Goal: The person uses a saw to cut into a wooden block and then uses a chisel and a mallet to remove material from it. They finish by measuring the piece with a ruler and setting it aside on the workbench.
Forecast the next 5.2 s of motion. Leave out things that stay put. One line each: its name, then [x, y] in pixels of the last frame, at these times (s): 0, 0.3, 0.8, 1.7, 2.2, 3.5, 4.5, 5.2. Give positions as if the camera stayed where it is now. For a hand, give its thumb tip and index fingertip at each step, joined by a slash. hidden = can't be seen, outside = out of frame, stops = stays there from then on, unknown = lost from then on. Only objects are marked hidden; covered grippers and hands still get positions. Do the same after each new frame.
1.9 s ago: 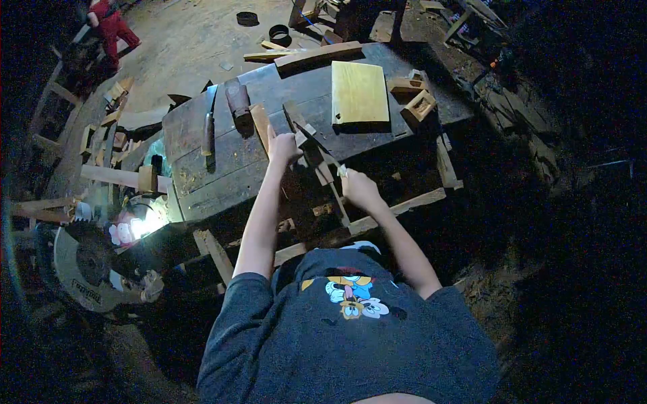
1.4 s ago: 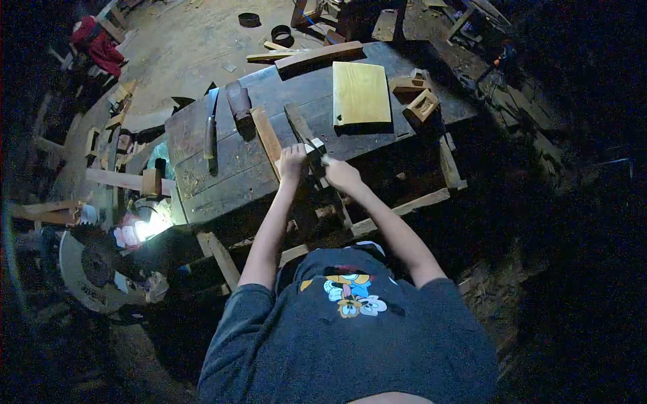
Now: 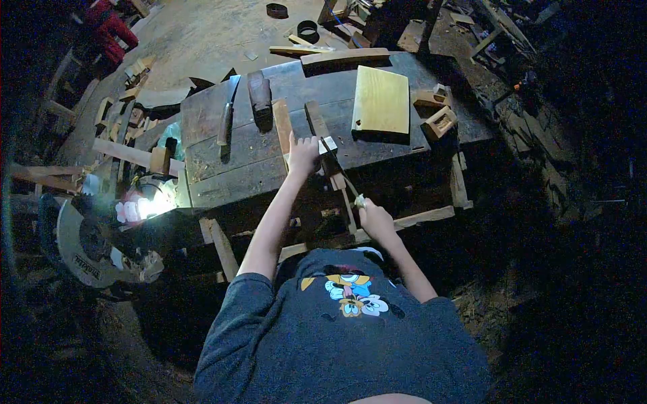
thin hand saw with wrapped handle: [342, 174] [343, 180] [339, 173] [324, 157] [330, 168] [318, 139] [336, 173] [337, 175]
left hand: [310, 147]/[311, 143] [311, 146]/[311, 146] [305, 147]/[303, 142] [308, 145]/[308, 143] [305, 146]/[306, 141] [312, 162]/[306, 146] [317, 160]/[305, 143] [308, 152]/[308, 149]
right hand: [364, 208]/[367, 207] [362, 218]/[367, 212] [353, 212]/[357, 208] [342, 194]/[346, 189] [349, 203]/[352, 199] [326, 164]/[329, 163] [354, 209]/[358, 206] [354, 214]/[359, 210]

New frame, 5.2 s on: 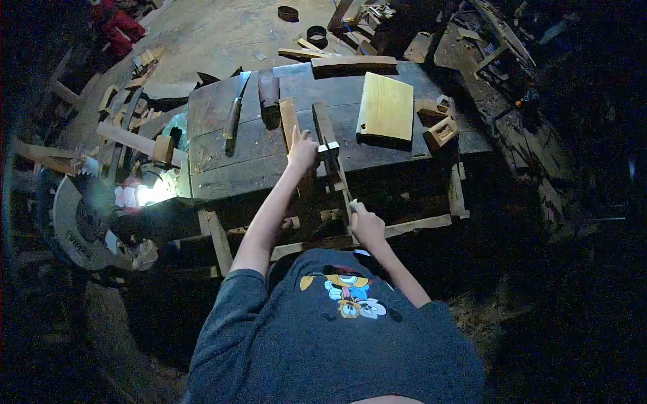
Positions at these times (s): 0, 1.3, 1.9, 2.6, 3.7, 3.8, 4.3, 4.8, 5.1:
thin hand saw with wrapped handle: [340, 175] [335, 154] [327, 141] [328, 144] [336, 159] [328, 146] [356, 185] [345, 179] [336, 157]
left hand: [312, 151]/[312, 148] [316, 158]/[312, 142] [321, 165]/[312, 149] [321, 164]/[316, 150] [325, 167]/[321, 153] [325, 167]/[318, 152] [320, 153]/[323, 151] [315, 156]/[312, 143] [313, 150]/[313, 146]
right hand: [354, 214]/[359, 210] [350, 181]/[352, 179] [338, 167]/[341, 170] [339, 171]/[342, 169] [349, 185]/[352, 186] [340, 170]/[342, 172] [370, 224]/[374, 220] [362, 221]/[365, 217] [352, 188]/[352, 186]

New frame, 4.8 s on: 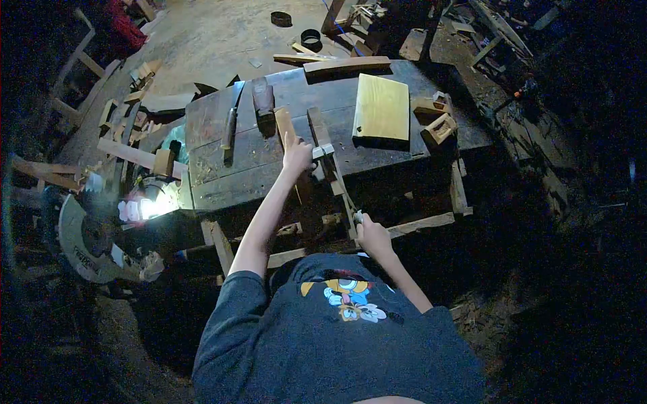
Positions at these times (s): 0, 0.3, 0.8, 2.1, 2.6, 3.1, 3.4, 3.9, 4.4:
thin hand saw with wrapped handle: [342, 184] [331, 162] [336, 174] [348, 184] [347, 184] [354, 182] [396, 162] [388, 181] [378, 184]
right hand: [360, 225]/[364, 221] [348, 192]/[349, 190] [354, 207]/[357, 201] [362, 227]/[364, 222] [357, 224]/[358, 227] [367, 227]/[369, 224] [395, 215]/[398, 214] [373, 234]/[390, 226] [384, 221]/[383, 222]

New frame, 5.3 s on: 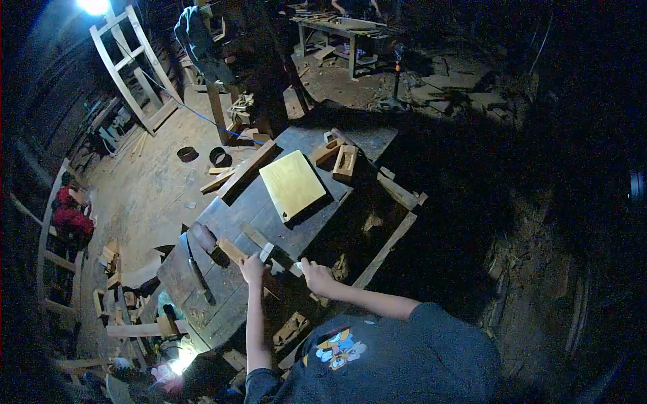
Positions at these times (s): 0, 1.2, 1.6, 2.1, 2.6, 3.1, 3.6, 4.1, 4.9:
thin hand saw with wrapped handle: [278, 251] [278, 260] [276, 263] [283, 263] [283, 264] [283, 264] [286, 266] [293, 267] [270, 256]
left hand: [266, 266]/[258, 256] [266, 264]/[260, 257] [263, 264]/[259, 257] [263, 262]/[261, 255] [264, 262]/[261, 257] [270, 261]/[258, 250] [247, 272]/[240, 271] [268, 265]/[261, 259] [262, 262]/[261, 259]
right hand: [304, 271]/[307, 264] [305, 277]/[306, 272] [304, 279]/[306, 273] [312, 281]/[315, 275] [312, 285]/[313, 280] [313, 285]/[315, 280] [314, 286]/[315, 279] [323, 286]/[324, 280] [301, 272]/[302, 269]

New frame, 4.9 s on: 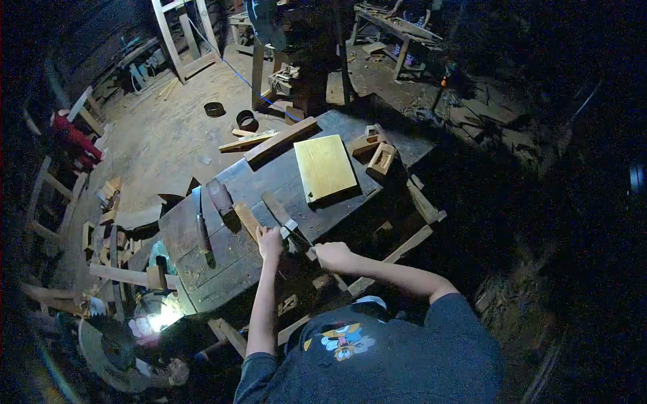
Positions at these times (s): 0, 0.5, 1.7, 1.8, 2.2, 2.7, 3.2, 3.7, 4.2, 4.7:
thin hand saw with wrapped handle: [293, 234] [283, 223] [273, 214] [274, 216] [292, 229] [311, 243] [297, 231] [289, 232] [276, 220] [336, 261]
right hand: [322, 257]/[323, 254] [303, 245]/[306, 245] [291, 236]/[293, 234] [291, 235]/[294, 234] [311, 250]/[315, 246] [336, 265]/[339, 263] [322, 253]/[325, 251] [311, 252]/[314, 251] [295, 237]/[300, 237] [362, 284]/[364, 280]

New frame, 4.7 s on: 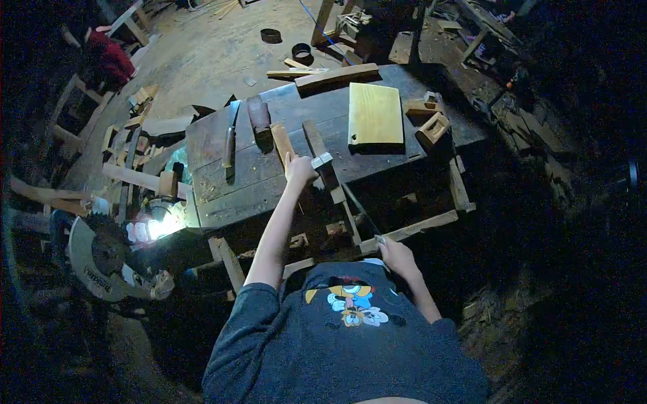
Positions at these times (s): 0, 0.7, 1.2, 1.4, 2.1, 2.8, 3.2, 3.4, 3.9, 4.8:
thin hand saw with wrapped handle: [362, 211] [384, 152] [354, 201] [342, 189] [322, 159] [320, 149] [317, 150] [325, 164] [333, 179] [341, 188]
left hand: [315, 174]/[309, 163] [309, 175]/[311, 167] [313, 174]/[310, 167] [316, 176]/[310, 166] [318, 176]/[311, 165] [311, 164]/[311, 151] [311, 167]/[303, 153] stops
right hand: [381, 243]/[383, 240] [377, 203]/[377, 207] [366, 218]/[367, 224] [357, 219]/[360, 219] [332, 185]/[335, 184] [324, 171]/[328, 171] [326, 174]/[329, 172] [341, 195]/[340, 189] [352, 206]/[356, 206] [362, 218]/[363, 214]

